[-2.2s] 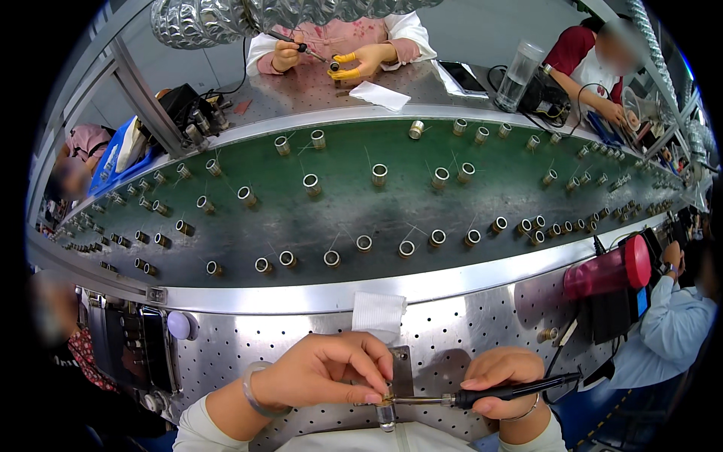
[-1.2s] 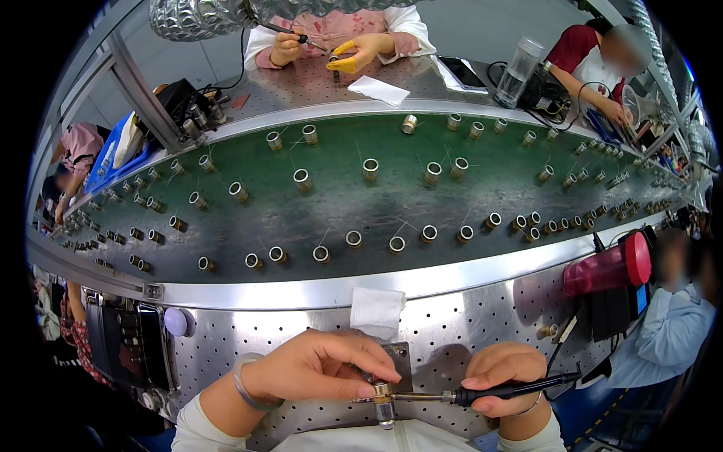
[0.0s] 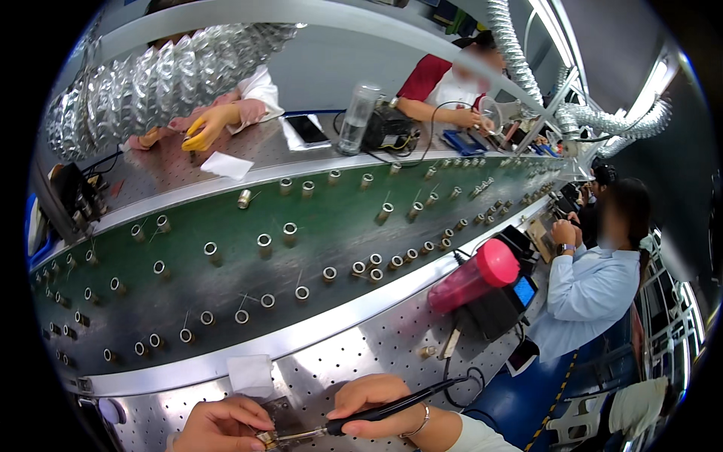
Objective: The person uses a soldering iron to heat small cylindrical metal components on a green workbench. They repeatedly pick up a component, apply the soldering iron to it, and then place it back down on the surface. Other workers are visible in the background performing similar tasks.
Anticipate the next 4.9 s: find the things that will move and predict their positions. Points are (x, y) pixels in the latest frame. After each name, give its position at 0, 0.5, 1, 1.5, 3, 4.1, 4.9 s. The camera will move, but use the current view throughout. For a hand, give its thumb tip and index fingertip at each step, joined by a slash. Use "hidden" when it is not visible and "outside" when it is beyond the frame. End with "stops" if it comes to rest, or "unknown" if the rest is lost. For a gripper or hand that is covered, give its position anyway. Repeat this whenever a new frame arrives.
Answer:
black soldering iron: (367, 416) (369, 405) (366, 408) (373, 408) (377, 424) (394, 403) (382, 406)
small metal cylinder: (267, 440) hidden hidden hidden (250, 439) (187, 375) (89, 327)
small metal cylinder: (157, 341) (157, 341) (157, 341) (157, 341) (157, 341) (157, 341) (222, 392)
right hand: (347, 431)/(337, 417) (340, 420)/(332, 410) (336, 420)/(328, 412) (346, 419)/(336, 408) (359, 442)/(351, 421) (384, 411)/(382, 394) (368, 416)/(363, 399)

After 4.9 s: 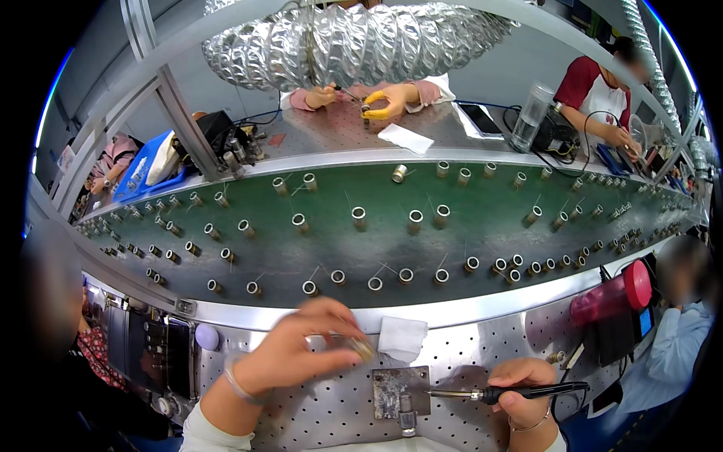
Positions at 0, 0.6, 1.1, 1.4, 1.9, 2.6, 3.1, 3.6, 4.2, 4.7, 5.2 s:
black soldering iron: (515, 392) (508, 408) (506, 408) (506, 407) (505, 409) (508, 406) (506, 407) (506, 409) (523, 393) (515, 390) (512, 396)
small metal cylinder: (361, 347) (404, 407) (407, 407) (406, 406) (406, 406) (408, 405) (410, 400) (409, 401) (341, 309) (235, 251) (235, 251)
small metal cylinder: (338, 277) (338, 277) (338, 277) (338, 277) (338, 277) (338, 277) (338, 277) (338, 277) (338, 277) (338, 277) (403, 397)
left hand: (346, 355)/(356, 336) (394, 411)/(413, 394) (392, 418)/(399, 409) (393, 411)/(414, 395) (393, 416)/(420, 395) (393, 412)/(411, 396) (392, 418)/(399, 409) (391, 410)/(417, 394) (341, 321)/(346, 296) (303, 287)/(297, 260) (389, 404)/(414, 386)
right hand: (501, 399)/(500, 382) (483, 420)/(485, 400) (482, 422)/(485, 400) (482, 421)/(485, 400) (481, 421)/(485, 400) (489, 420)/(490, 399) (484, 421)/(487, 399) (480, 422)/(486, 400) (509, 403)/(509, 386) (500, 397)/(500, 380) (498, 407)/(496, 389)

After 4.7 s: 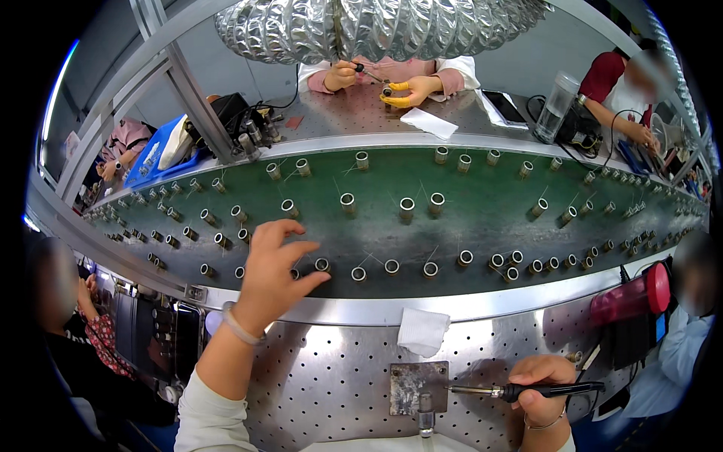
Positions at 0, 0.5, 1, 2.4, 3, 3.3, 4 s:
black soldering iron: (533, 391) (530, 397) (524, 409) stops
small metal cylinder: (322, 266) (418, 397) (422, 405) stops
left hand: (318, 275)/(313, 247) (405, 401)/(432, 383) (409, 412)/(421, 402) (411, 411)/(440, 391) (401, 405)/(428, 381) (407, 409)/(431, 389) (411, 411)/(432, 389)
right hand: (518, 398)/(519, 380) (515, 408)/(514, 390) (499, 421)/(504, 399) (498, 420)/(505, 400) (513, 413)/(514, 395) (505, 418)/(508, 398) (503, 419)/(507, 396)

